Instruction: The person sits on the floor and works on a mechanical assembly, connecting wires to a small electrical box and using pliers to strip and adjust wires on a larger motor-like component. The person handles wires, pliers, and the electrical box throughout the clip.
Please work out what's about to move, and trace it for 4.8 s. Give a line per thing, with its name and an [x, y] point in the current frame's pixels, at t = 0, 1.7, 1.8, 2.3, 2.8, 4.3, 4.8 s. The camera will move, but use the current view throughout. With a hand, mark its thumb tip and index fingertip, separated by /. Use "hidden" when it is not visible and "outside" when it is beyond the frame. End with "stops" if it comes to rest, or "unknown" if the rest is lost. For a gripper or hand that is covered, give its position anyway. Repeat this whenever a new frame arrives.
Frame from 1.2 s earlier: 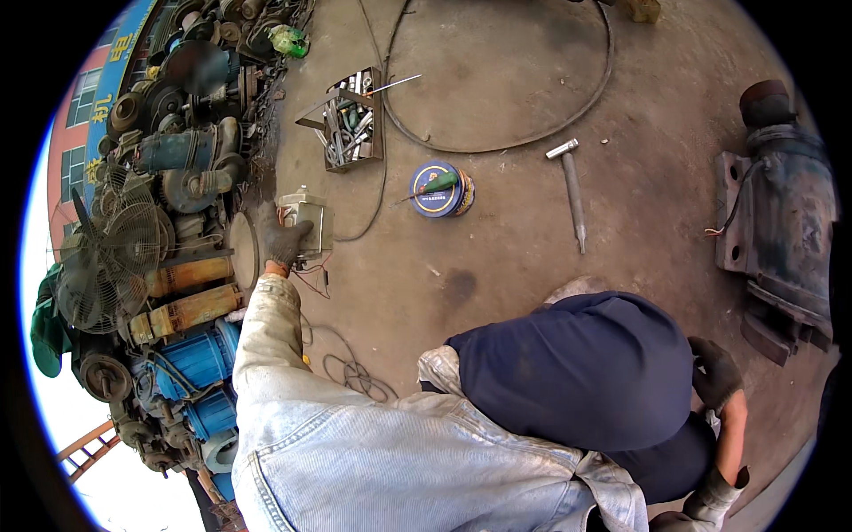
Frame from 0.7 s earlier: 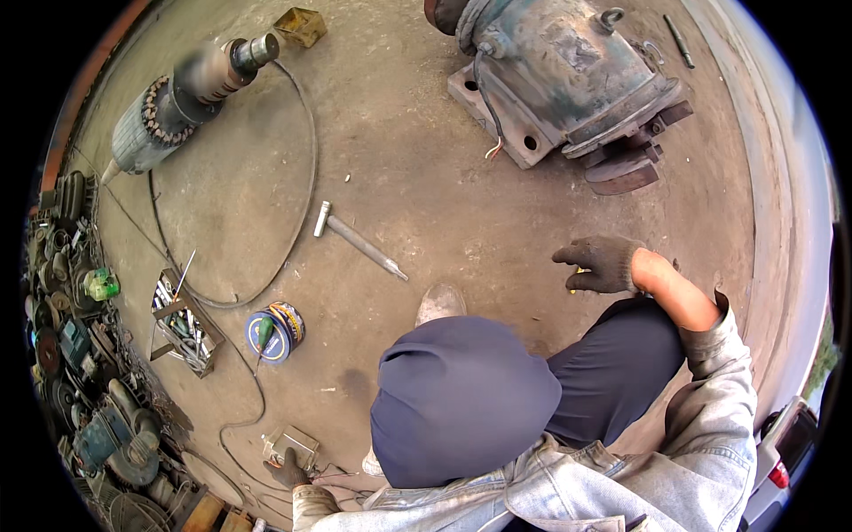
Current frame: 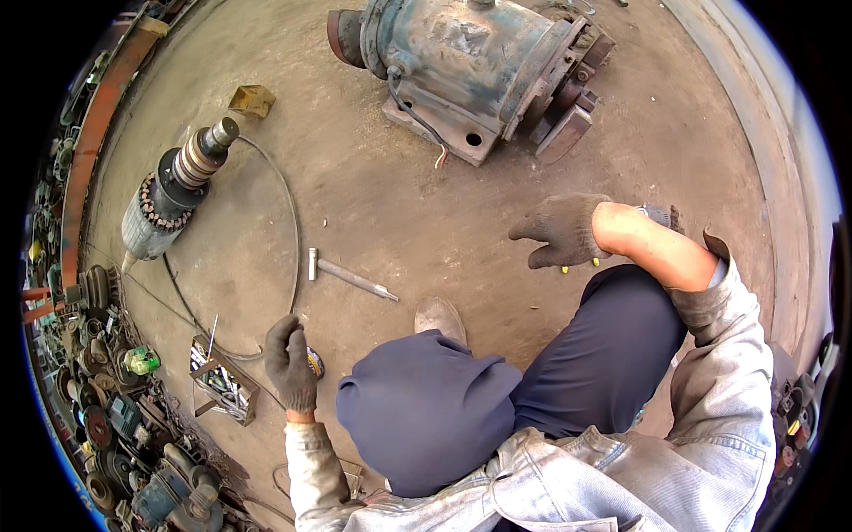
green and yellow handled pliers: hidden hidden hidden hidden [210, 394] [234, 403] [224, 411]
long screwdriver with teal handle: [212, 339] [212, 339] [212, 339] [212, 339] [206, 350] [185, 288] [185, 288]
left hand: [299, 332]/[286, 317] [237, 395]/[234, 396] [239, 390]/[237, 390] [238, 401]/[236, 398] [211, 402]/[220, 403] [237, 413]/[232, 405] [229, 410]/[221, 408]
right hand: [539, 262]/[520, 233] [590, 224]/[577, 208] [599, 225]/[589, 208] [587, 226]/[579, 214] [593, 221]/[585, 211] [583, 215]/[572, 199] [585, 211]/[574, 195]

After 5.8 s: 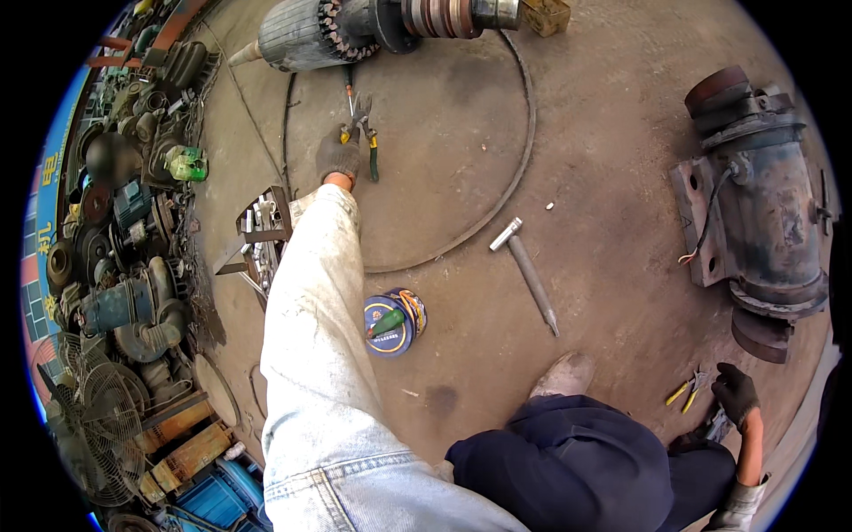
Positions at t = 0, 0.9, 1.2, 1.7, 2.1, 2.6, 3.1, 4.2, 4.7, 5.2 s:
green and yellow handled pliers: [362, 132] [433, 161] [363, 243] [425, 216] [508, 185] [698, 371] [692, 379] [766, 284] [745, 275] [749, 284]
long screwdriver with teal handle: [350, 90] [384, 137] [315, 242] hidden hidden hidden hidden hidden hidden hidden
black motor cable with colored wire ends: [704, 223] [704, 223] [704, 223] [704, 223] [704, 223] [704, 223] [696, 240] [747, 282] [729, 254] [720, 237]
left hand: [363, 127]/[352, 126] [422, 172]/[420, 179] [348, 254]/[348, 261] [248, 259]/[249, 258] [506, 227]/[508, 220] [691, 376]/[681, 366] [675, 228]/[684, 230] [721, 263]/[728, 252] [725, 200]/[723, 195] [711, 147]/[705, 156]
right hand: [719, 395]/[723, 373] [709, 404]/[713, 381] [714, 380]/[718, 355] [698, 383]/[703, 359] [697, 373]/[697, 331] [690, 392]/[679, 388] [682, 413]/[670, 391] [745, 302]/[740, 292] [720, 304]/[723, 287] [726, 315]/[728, 298]

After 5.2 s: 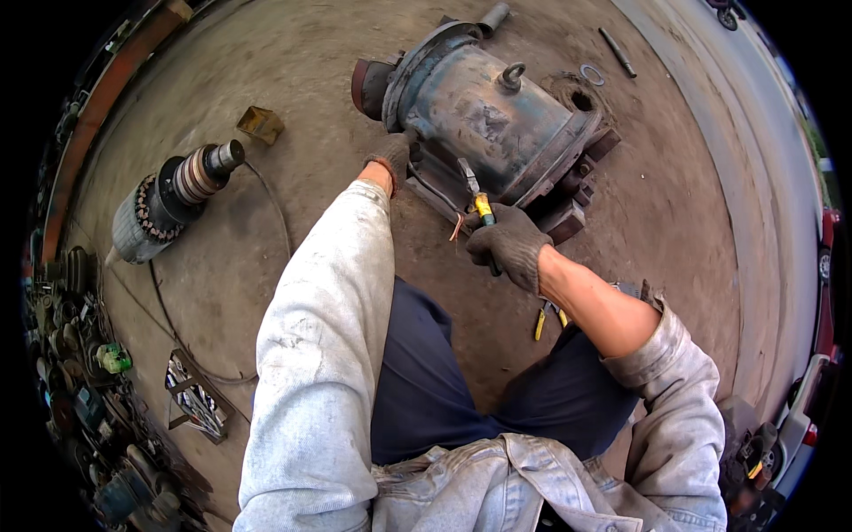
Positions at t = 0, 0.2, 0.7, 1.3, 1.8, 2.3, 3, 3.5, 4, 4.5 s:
green and yellow handled pliers: [481, 202] [481, 200] [489, 170] [490, 148] [480, 152] [484, 161] [471, 171] [469, 161] stops
black motor cable with colored wire ends: [434, 193] [433, 192] [451, 202] [452, 157] [454, 168] [431, 169] [419, 179] [412, 175] stops
left hand: [419, 124]/[421, 135] [414, 130]/[414, 139] [440, 192]/[453, 174] [456, 170]/[455, 175] [464, 183]/[467, 177] [443, 146]/[452, 151] [437, 153]/[444, 155] [430, 157]/[436, 158] [423, 141]/[433, 147] [428, 140]/[434, 150]
right hand: [472, 244]/[469, 229] [471, 244]/[466, 227] [474, 203]/[467, 185] [478, 177]/[478, 159] [470, 175]/[479, 169] [480, 184]/[468, 187] [483, 204]/[472, 166] [495, 199]/[476, 158] [494, 195]/[476, 157] [477, 198]/[476, 165]

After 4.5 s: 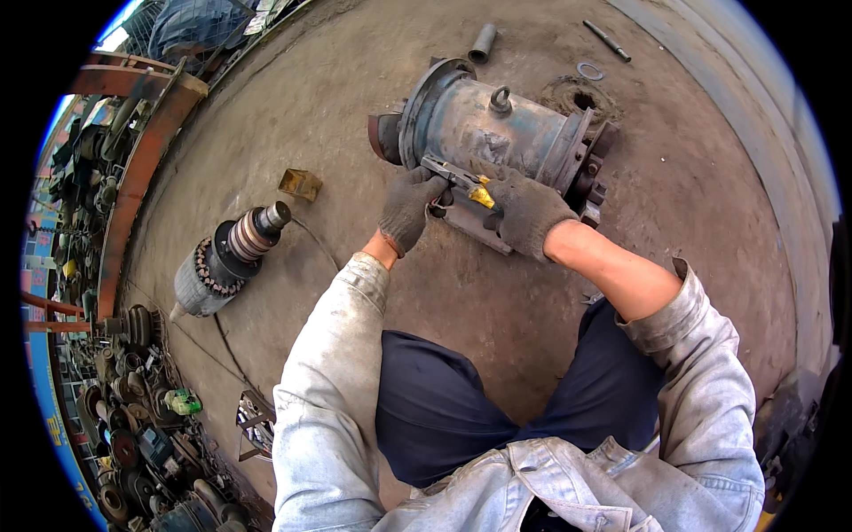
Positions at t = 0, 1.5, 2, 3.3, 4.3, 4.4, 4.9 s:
green and yellow handled pliers: [477, 189] [468, 192] [432, 207] [411, 248] [280, 391] stops
black motor cable with colored wire ends: [434, 206] hidden [463, 224] stops
left hand: [442, 177]/[450, 184] [455, 191]/[460, 167] [421, 154]/[435, 172] [420, 243]/[413, 246] [348, 241]/[349, 236] [382, 203]/[381, 196] [350, 347]/[339, 342]
right hand: [496, 220]/[490, 190] [488, 217]/[488, 202] [487, 282]/[478, 249] [543, 281]/[526, 252] [534, 305]/[529, 280] [532, 314]/[527, 289] [562, 312]/[543, 282]

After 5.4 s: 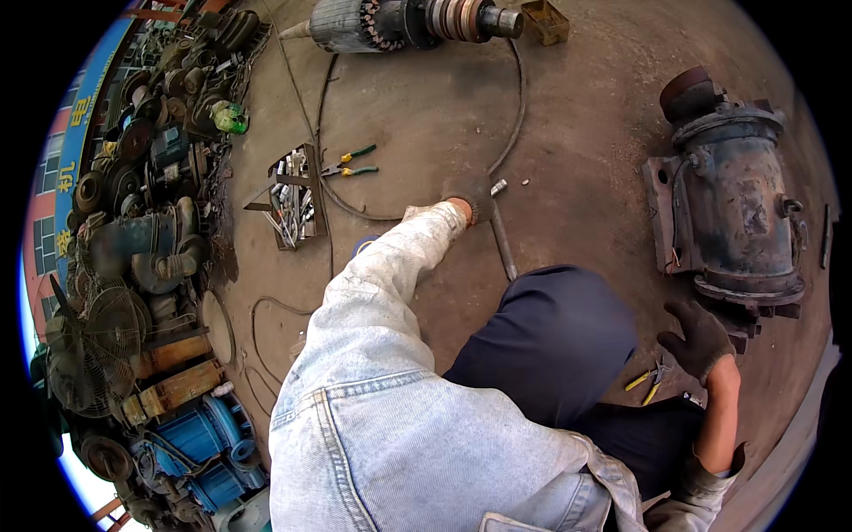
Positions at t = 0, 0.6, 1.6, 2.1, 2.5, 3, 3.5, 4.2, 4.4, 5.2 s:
mud-caked round disc: [787, 247] [787, 247] [787, 247] [787, 247] [787, 247] [787, 247] [782, 243] [789, 379] [716, 493] outside
silver tubular socket: [498, 188] [460, 202] hidden hidden hidden hidden hidden hidden hidden hidden
left hand: [481, 198]/[479, 188] [469, 212]/[463, 213] [472, 154]/[473, 143] [788, 186]/[787, 171] [778, 186]/[775, 180] [775, 193]/[770, 187] [773, 197]/[770, 191] [759, 166]/[753, 161] [748, 153]/[746, 148] [766, 188]/[761, 182]
right hand: [664, 341]/[673, 309] [656, 315]/[660, 285] [635, 331]/[639, 308] [617, 333]/[617, 312] [652, 354]/[652, 334] [805, 279]/[805, 270] [757, 279]/[771, 251] [757, 403]/[775, 387] [677, 511]/[693, 511] outside

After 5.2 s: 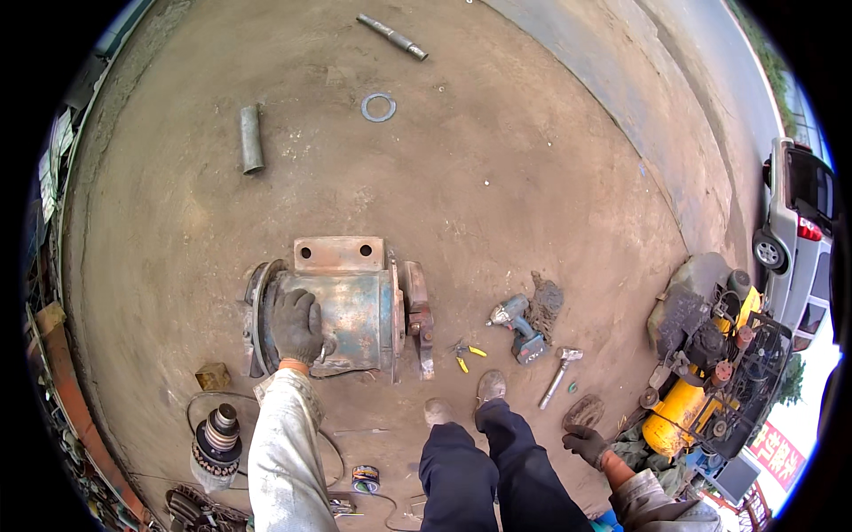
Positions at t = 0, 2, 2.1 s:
mud-caked round disc: [583, 414] [424, 295] [424, 295]
left hand: [315, 308]/[311, 301] [340, 328]/[328, 314] [339, 328]/[328, 315]
right hand: [565, 443]/[566, 432] [396, 107]/[387, 104] [394, 108]/[386, 104]

